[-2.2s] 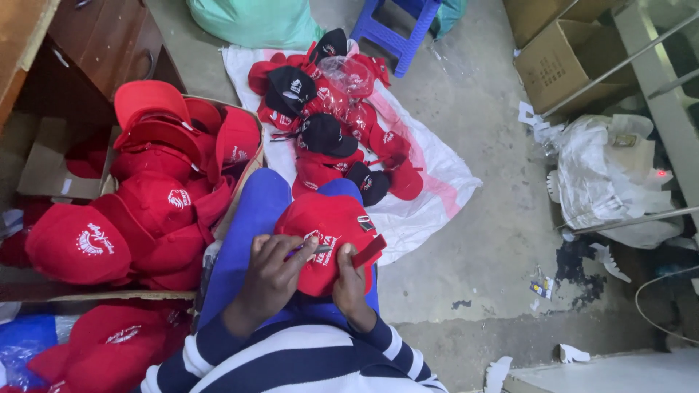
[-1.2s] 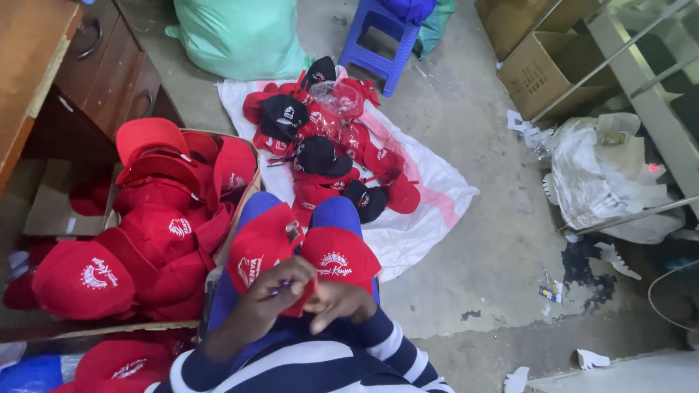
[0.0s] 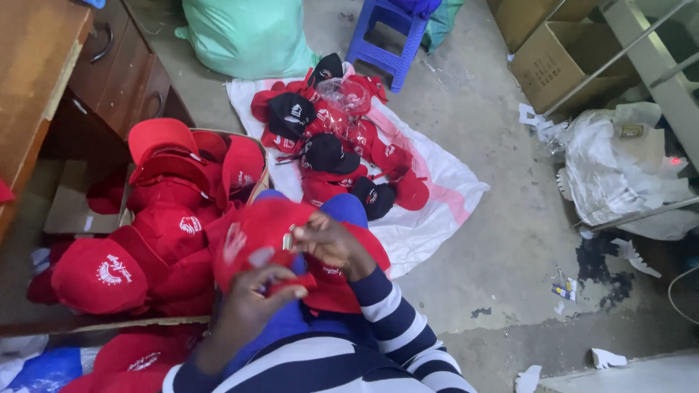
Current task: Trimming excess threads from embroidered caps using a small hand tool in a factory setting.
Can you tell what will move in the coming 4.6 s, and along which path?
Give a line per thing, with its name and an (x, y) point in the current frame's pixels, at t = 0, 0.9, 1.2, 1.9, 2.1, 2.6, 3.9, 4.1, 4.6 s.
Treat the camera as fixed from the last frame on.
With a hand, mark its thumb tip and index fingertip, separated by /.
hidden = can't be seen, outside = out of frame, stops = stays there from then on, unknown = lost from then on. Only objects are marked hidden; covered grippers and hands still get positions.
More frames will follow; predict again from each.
red embroidered cap: (257, 242) (269, 231) (274, 226) (272, 227) (272, 228) (269, 228) (278, 227) (281, 222) (267, 240)
small purple thread snips: hidden (262, 274) (254, 252) (254, 266) (259, 265) (265, 265) (278, 263) (283, 259) (269, 266)
left hand: (300, 294)/(297, 284) (290, 270)/(289, 248) (267, 264)/(275, 239) (274, 259)/(275, 250) (276, 260)/(278, 259) (281, 260)/(281, 258) (287, 265)/(290, 262) (277, 268)/(283, 258) (298, 264)/(293, 268)
right hand: (300, 233)/(293, 223) (299, 252)/(293, 247) (307, 243)/(299, 232) (305, 241)/(296, 230) (302, 244)/(295, 228) (301, 251)/(302, 238) (298, 252)/(296, 238) (301, 247)/(300, 237) (275, 278)/(276, 268)

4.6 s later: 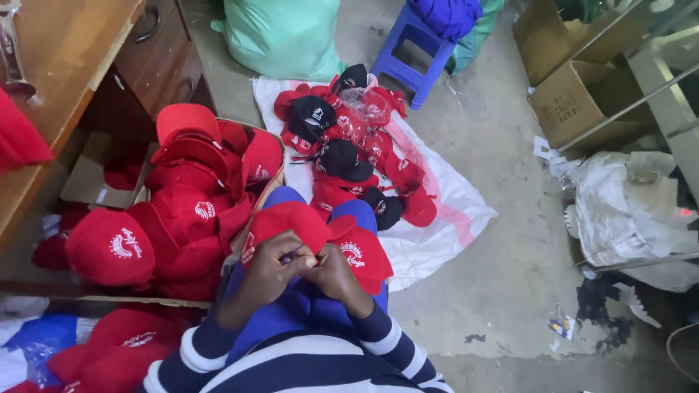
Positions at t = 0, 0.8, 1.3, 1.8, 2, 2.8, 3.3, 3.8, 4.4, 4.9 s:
red embroidered cap: (289, 233) (313, 224) (335, 239) (342, 235) (343, 235) (330, 235) (324, 233) (308, 269) (306, 246) (260, 240)
small purple thread snips: (288, 259) (280, 263) (284, 263) (292, 272) (299, 267) (297, 272) (306, 268) (202, 212) (237, 203) (181, 232)
left hand: (317, 261)/(311, 264) (287, 269)/(281, 268) (303, 258)/(302, 242) (320, 259)/(298, 233) (312, 257)/(300, 224) (303, 255)/(298, 227) (291, 243)/(293, 224) (224, 201)/(232, 189) (249, 198)/(250, 189) (193, 218)/(193, 209)
right hand: (291, 271)/(293, 262) (308, 269)/(313, 249) (305, 272)/(309, 262) (324, 244)/(332, 233) (324, 244)/(331, 232) (316, 247)/(318, 224) (323, 253)/(321, 235) (339, 229)/(331, 216) (347, 217)/(339, 216) (284, 273)/(277, 256)

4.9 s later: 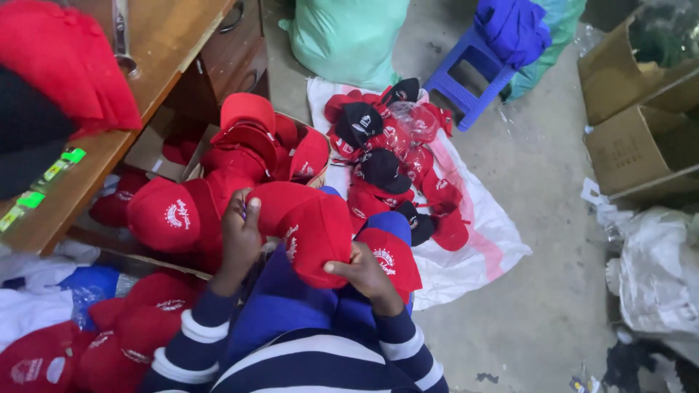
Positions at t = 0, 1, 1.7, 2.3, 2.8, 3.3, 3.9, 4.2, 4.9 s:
red embroidered cap: (389, 263) (389, 293) (374, 271) (382, 264) (396, 262) (414, 250) (402, 250) (408, 246) (402, 259)
small purple thread snips: (242, 210) (368, 262) hidden hidden hidden hidden hidden hidden hidden
left hand: (256, 199)/(257, 190) (371, 264)/(378, 259) (366, 272)/(373, 271) (328, 229)/(334, 212) (347, 239)/(348, 222) (351, 260)/(349, 229) (355, 284)/(369, 258) (346, 283)/(361, 252) (348, 280)/(365, 259)
right hand: (326, 271)/(322, 253) (402, 310)/(397, 299) (396, 269)/(387, 255) (407, 287)/(395, 265) (401, 318)/(392, 286) (360, 327)/(388, 272) (365, 290)/(365, 273) (432, 275)/(430, 237) (427, 253)/(411, 243)

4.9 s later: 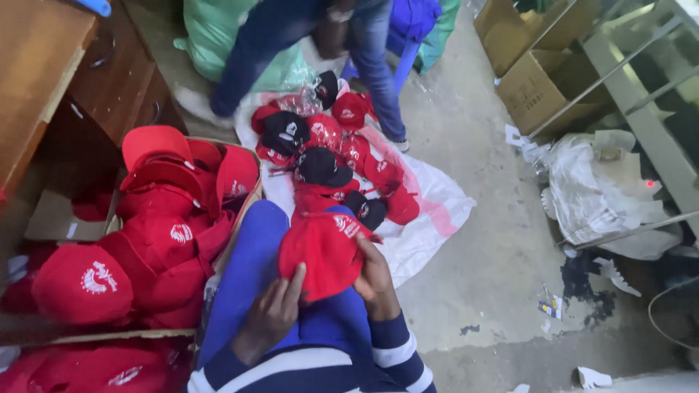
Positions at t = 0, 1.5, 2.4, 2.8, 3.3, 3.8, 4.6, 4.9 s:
red embroidered cap: (324, 253) (328, 269) (325, 266) (324, 269) (324, 269) (322, 268) (329, 274) (330, 277)
left hand: (291, 290)/(299, 264) (317, 288)/(312, 263) (307, 286)/(305, 263) (312, 291)/(310, 265) (311, 290)/(311, 263) (307, 285)/(310, 262) (310, 288)/(312, 263) (308, 293)/(315, 266)
right hand: (360, 237)/(343, 232) (347, 268)/(333, 265) (343, 270)/(326, 269) (348, 265)/(334, 259) (351, 262)/(336, 258) (344, 265)/(328, 263) (344, 263)/(335, 258) (345, 263)/(334, 261)

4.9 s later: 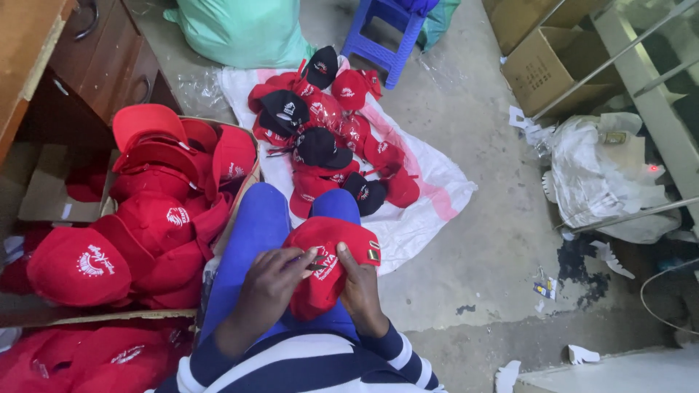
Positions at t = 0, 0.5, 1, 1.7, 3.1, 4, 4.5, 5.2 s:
small purple thread snips: (309, 265) (303, 261) (301, 259) (309, 260) (317, 279) (321, 277) (316, 275) (314, 293)
left hand: (307, 277)/(315, 250) (301, 271)/(316, 249) (304, 266)/(320, 249) (307, 261)/(320, 251) (316, 291)/(316, 267) (316, 288)/(317, 268) (316, 289)/(315, 267) (299, 263)/(310, 252)
right hand: (345, 247)/(334, 244) (346, 246)/(338, 242) (343, 244)/(339, 242) (338, 245)/(334, 244) (360, 238)/(342, 240) (356, 240)/(339, 245) (355, 240)/(339, 242) (326, 250)/(319, 252)

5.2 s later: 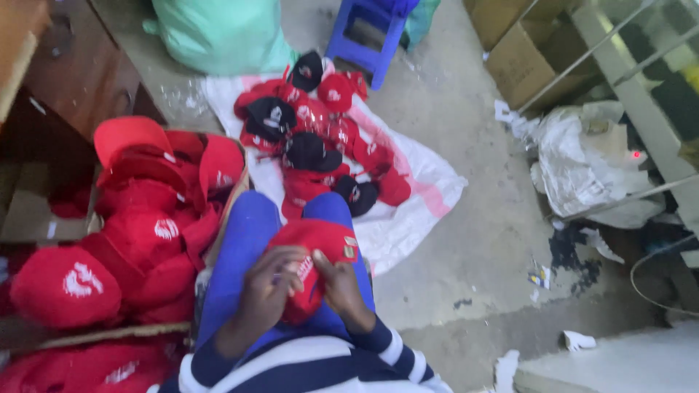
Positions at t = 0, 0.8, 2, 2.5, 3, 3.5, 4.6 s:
red embroidered cap: (313, 262) (287, 252) (291, 241) (288, 238) (287, 235) (287, 243) (290, 242)
small purple thread snips: (308, 298) (306, 321) hidden (271, 275) (271, 276) (243, 270) hidden
left hand: (292, 269)/(303, 257) (315, 328)/(330, 311) (324, 289)/(325, 273) (297, 269)/(297, 256) (300, 272)/(295, 254) (268, 273)/(271, 268) (295, 276)/(294, 271)
right hand: (319, 255)/(313, 258) (323, 243)/(316, 241) (325, 233)/(318, 240) (312, 249)/(310, 233) (306, 257)/(302, 240) (315, 249)/(309, 244) (310, 259)/(310, 252)

